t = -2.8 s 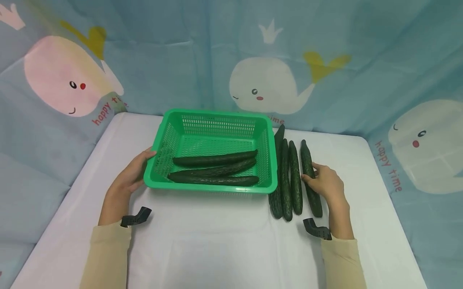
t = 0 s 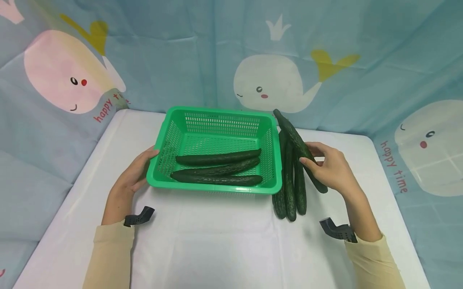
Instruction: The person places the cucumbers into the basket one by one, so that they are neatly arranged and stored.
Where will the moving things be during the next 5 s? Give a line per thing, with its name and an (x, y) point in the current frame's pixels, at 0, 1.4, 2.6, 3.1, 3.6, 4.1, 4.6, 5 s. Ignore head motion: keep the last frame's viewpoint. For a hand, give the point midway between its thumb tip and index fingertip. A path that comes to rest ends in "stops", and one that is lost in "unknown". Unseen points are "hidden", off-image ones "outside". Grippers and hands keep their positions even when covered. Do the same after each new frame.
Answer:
dark green cucumber: (300, 150) (239, 135) (214, 134) (212, 135) (218, 143) stops
right hand: (299, 151) (248, 140) (216, 136) (211, 136) (215, 137) (232, 138) (252, 135) (262, 137)

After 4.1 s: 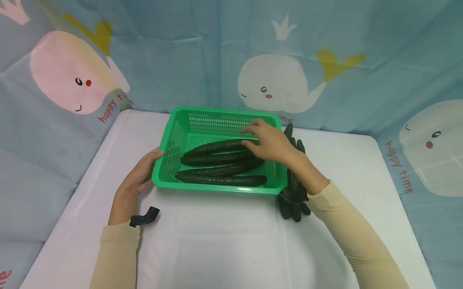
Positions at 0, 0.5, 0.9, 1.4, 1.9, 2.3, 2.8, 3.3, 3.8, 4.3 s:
dark green cucumber: (301, 149) (301, 149) (301, 149) (301, 149) (301, 149) (301, 149) (308, 178) (309, 179) (310, 180) (312, 173)
right hand: (237, 138) (257, 135) (267, 137) (281, 145) (301, 153) (301, 162) (301, 167) (301, 170) (302, 173) (306, 169)

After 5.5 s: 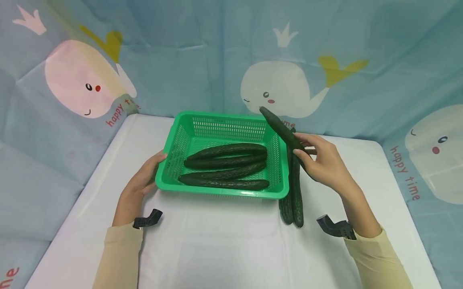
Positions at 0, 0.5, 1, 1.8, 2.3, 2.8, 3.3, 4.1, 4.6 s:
dark green cucumber: (287, 137) (255, 135) (232, 142) (220, 153) (220, 157) (225, 169) stops
right hand: (290, 144) (261, 141) (238, 145) (221, 154) (218, 159) (226, 159) (235, 159) (257, 152) (274, 153)

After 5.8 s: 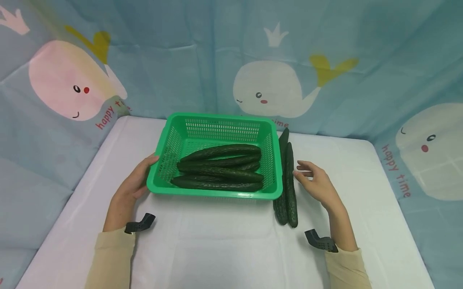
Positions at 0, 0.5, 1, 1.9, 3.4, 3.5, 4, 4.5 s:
dark green cucumber: (290, 185) (290, 185) (290, 184) (292, 185) (305, 173) (304, 171) (294, 159) (275, 141)
right hand: (293, 168) (287, 172) (286, 174) (289, 172) (302, 169) (302, 168) (293, 160) (282, 150)

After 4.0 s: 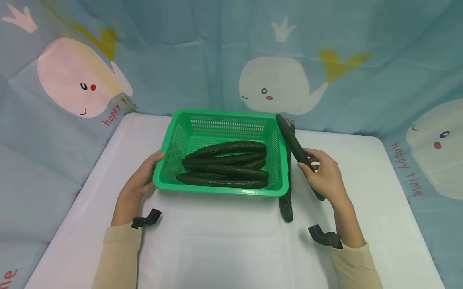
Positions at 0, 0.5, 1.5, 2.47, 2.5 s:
dark green cucumber: (301, 157) (282, 138) (240, 128) (224, 130) (224, 130)
right hand: (299, 157) (288, 148) (245, 131) (229, 129) unknown

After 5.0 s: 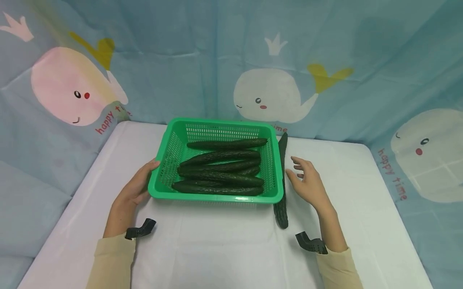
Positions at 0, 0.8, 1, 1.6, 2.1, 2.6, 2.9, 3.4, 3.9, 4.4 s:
long dark green cucumber: (283, 181) (283, 181) (283, 181) (283, 180) (284, 181) (287, 182) (288, 182) (289, 182) (290, 182) (294, 183)
right hand: (287, 164) (286, 170) (285, 171) (278, 179) (278, 179) (287, 176) (287, 174) (286, 173) (288, 176) (292, 179)

